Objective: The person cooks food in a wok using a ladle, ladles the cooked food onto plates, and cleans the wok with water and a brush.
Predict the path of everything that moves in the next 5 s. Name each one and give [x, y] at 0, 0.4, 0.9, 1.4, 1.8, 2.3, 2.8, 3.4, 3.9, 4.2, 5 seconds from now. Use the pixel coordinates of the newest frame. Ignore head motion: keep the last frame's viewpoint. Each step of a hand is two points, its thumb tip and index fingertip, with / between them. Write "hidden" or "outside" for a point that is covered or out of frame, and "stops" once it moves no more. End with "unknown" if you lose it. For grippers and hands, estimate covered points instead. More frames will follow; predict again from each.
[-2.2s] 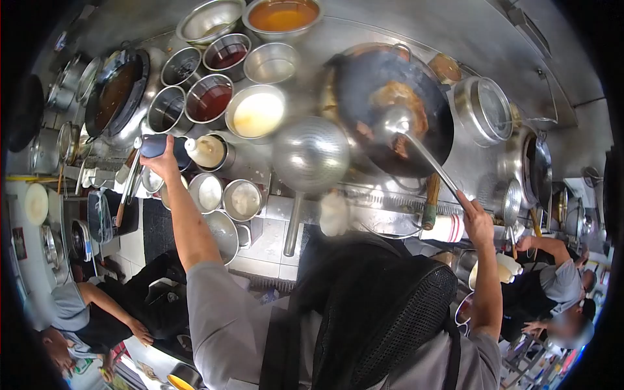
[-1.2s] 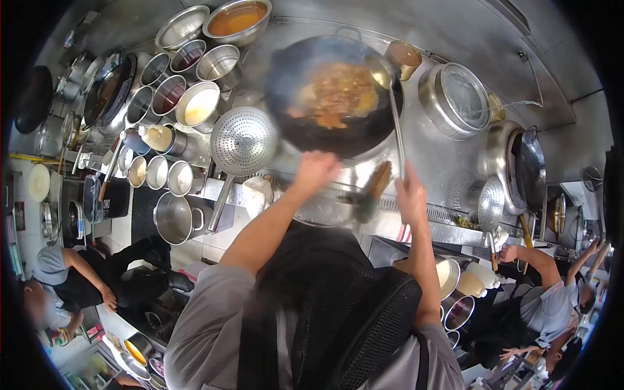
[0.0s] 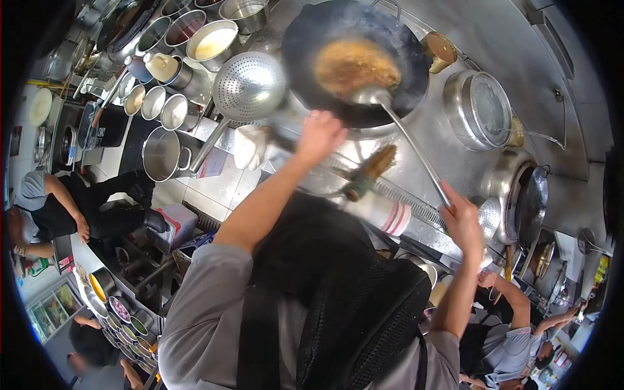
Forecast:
long steel ladle with wooden handle: [409, 141] [407, 85] [381, 120] [416, 128] [416, 130] [390, 101] [362, 107] [360, 118] [372, 124] [373, 129] [379, 89]
dark sauce squeeze bottle: [139, 68] [139, 68] [139, 68] [139, 68] [139, 68] [139, 68] [142, 64] [98, 64] [245, 72] [275, 68] [110, 64]
left hand: [344, 133]/[335, 132] [346, 135]/[336, 132] [340, 136]/[335, 131] [339, 138]/[333, 132] [321, 129]/[319, 119] [149, 77]/[123, 83] [152, 68]/[140, 63] [92, 63]/[94, 55] [253, 65]/[269, 55] [290, 58]/[299, 51] [115, 52]/[99, 61]
right hand: [447, 209]/[446, 182] [403, 142]/[414, 124] [415, 183]/[414, 158] [424, 196]/[432, 175] [412, 191]/[424, 172] [377, 173]/[396, 154] [336, 158]/[358, 148] [346, 166]/[362, 152] [364, 209]/[376, 185] [367, 202]/[374, 178] [365, 146]/[381, 126]

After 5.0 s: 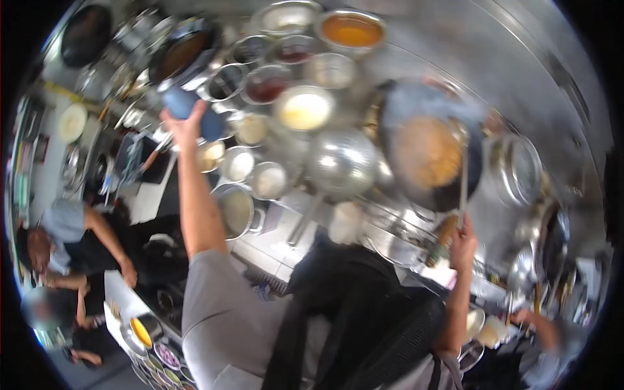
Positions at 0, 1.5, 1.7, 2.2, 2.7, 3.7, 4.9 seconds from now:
long steel ladle with wooden handle: [464, 180] [192, 282] [164, 285] [144, 219] [137, 218] [146, 222] [151, 224]
dark sauce squeeze bottle: [192, 112] [219, 119] stops
small steel seasoning spoon: hidden hidden hidden [206, 154] [213, 152] [227, 160] [269, 179]
left hand: [202, 101]/[174, 103] [150, 279]/[163, 288] [133, 295]/[147, 303] [134, 214]/[139, 221] [124, 217]/[131, 225] [126, 223]/[134, 231] [127, 225]/[135, 233]
right hand: [453, 228]/[464, 212] [320, 187]/[317, 173] [238, 168]/[245, 163] [204, 143]/[208, 144] [218, 140]/[220, 141] [231, 155]/[234, 153] [277, 172]/[279, 172]

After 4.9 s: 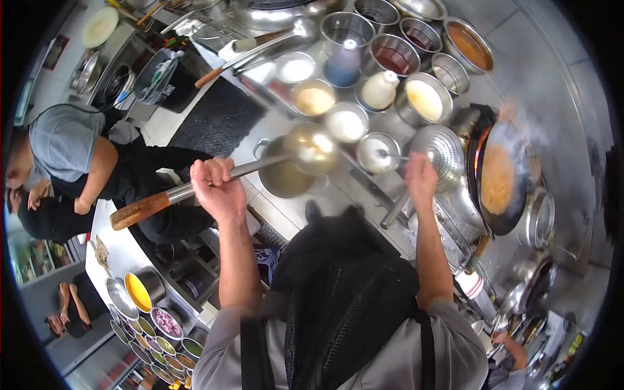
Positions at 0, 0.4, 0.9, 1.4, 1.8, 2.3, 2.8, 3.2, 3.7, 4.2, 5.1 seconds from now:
long steel ladle with wooden handle: [244, 170] [253, 174] [261, 174] [274, 183] [272, 180] [303, 166] [531, 252] [524, 232] [523, 242] [526, 227] [518, 212]
small steel seasoning spoon: [393, 156] [386, 161] [409, 164] [388, 160] [404, 157] [399, 163] [393, 168] stops
left hand: [195, 163]/[207, 179] [201, 165]/[212, 181] [207, 165]/[219, 183] [219, 172]/[230, 191] [224, 165]/[235, 185] [223, 154]/[240, 184] [521, 243]/[533, 220] [494, 243]/[492, 239] [494, 243]/[499, 241] [491, 243]/[498, 238] [482, 255]/[496, 241]
right hand: [416, 156]/[410, 155] [410, 163]/[403, 161] [441, 172]/[433, 169] [411, 163]/[405, 161] [441, 167]/[432, 163] [433, 184]/[434, 173] [535, 283]/[526, 276] [511, 257]/[517, 249] [525, 258]/[521, 256] [514, 252]/[521, 243] [512, 244]/[519, 229]

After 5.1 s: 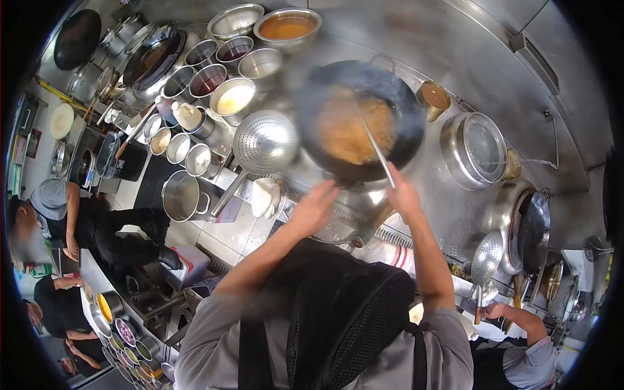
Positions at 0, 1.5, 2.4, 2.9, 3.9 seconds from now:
long steel ladle with wooden handle: [373, 142] [275, 106] [280, 118] [384, 153] [390, 160]
white folded cloth: [265, 197] [265, 197] [265, 197] [265, 197] [285, 194]
left hand: [330, 212]/[336, 189] [245, 107]/[242, 99] [271, 67]/[266, 66] [233, 111]/[232, 108] [274, 179]/[293, 178]
right hand: [392, 186]/[391, 162] [274, 152]/[290, 136] [288, 152]/[296, 136] [381, 209]/[389, 183] [391, 210]/[400, 188]

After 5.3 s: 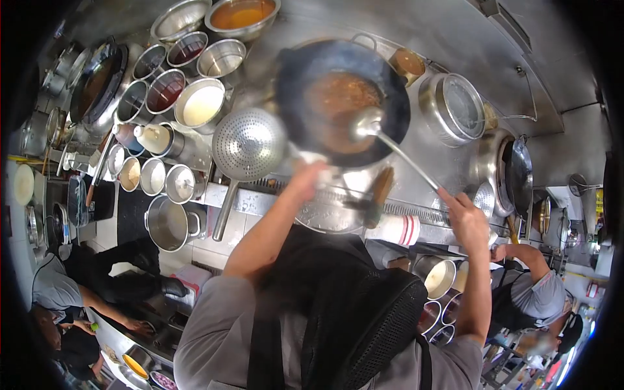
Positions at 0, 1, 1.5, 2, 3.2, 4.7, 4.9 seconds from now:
black wok: [343, 103] [342, 103] [341, 101] [343, 120] [345, 107] stops
long steel ladle with wooden handle: [408, 161] [385, 125] [384, 156] [411, 186] [389, 188] [364, 135] [349, 128]
white folded cloth: [316, 168] [319, 165] [323, 172] [337, 201] [335, 178] [267, 206] [267, 206]
left hand: [326, 166]/[323, 158] [326, 168]/[321, 158] [331, 163]/[328, 160] [344, 192]/[343, 184] [338, 168]/[334, 161] [206, 107]/[206, 104] [209, 110]/[205, 104]
right hand: [456, 212]/[444, 189] [378, 170]/[388, 151] [416, 209]/[413, 188] [440, 241]/[439, 218] [402, 244]/[407, 225] [372, 196]/[379, 174] [361, 194]/[365, 172]

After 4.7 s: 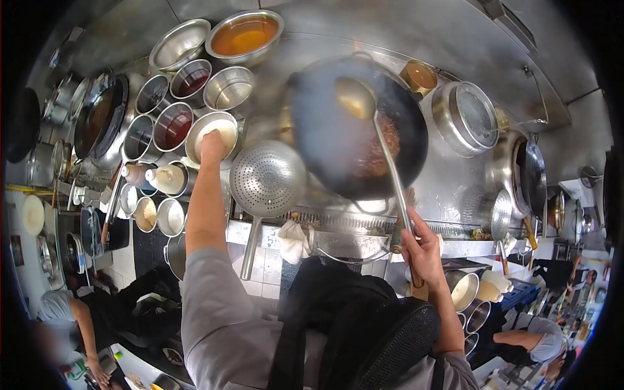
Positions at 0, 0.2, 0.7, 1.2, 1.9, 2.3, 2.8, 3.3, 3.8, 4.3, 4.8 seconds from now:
black wok: [359, 129] [359, 129] [359, 129] [359, 129] [359, 131] [359, 124] [359, 124] [360, 125] [365, 178] [370, 179] [364, 173]
long steel ladle with wooden handle: [392, 171] [378, 167] [385, 184] [408, 164] [435, 193] [391, 138] [302, 56] [388, 157] [458, 249] [453, 267] [437, 257]
white folded cloth: [293, 242] [293, 242] [293, 242] [297, 244] [359, 218] [364, 206] [362, 207] [361, 205] [394, 270] [388, 274] [376, 265]
left hand: [218, 140]/[217, 137] [221, 143]/[216, 138] [266, 101]/[264, 94] [298, 245]/[277, 233] [344, 202]/[362, 204] [367, 199]/[358, 190] [370, 196]/[363, 190] [369, 201]/[367, 196] [391, 255]/[388, 247] [388, 259]/[385, 250] [372, 251]/[372, 244]
right hand: [403, 234]/[408, 210] [394, 237]/[396, 211] [410, 240]/[403, 214] [419, 205]/[419, 186] [460, 237]/[457, 217] [419, 199]/[417, 178] [332, 91]/[328, 70] [415, 201]/[415, 179] [490, 288]/[485, 267] [492, 297]/[485, 277] [474, 290]/[467, 268]

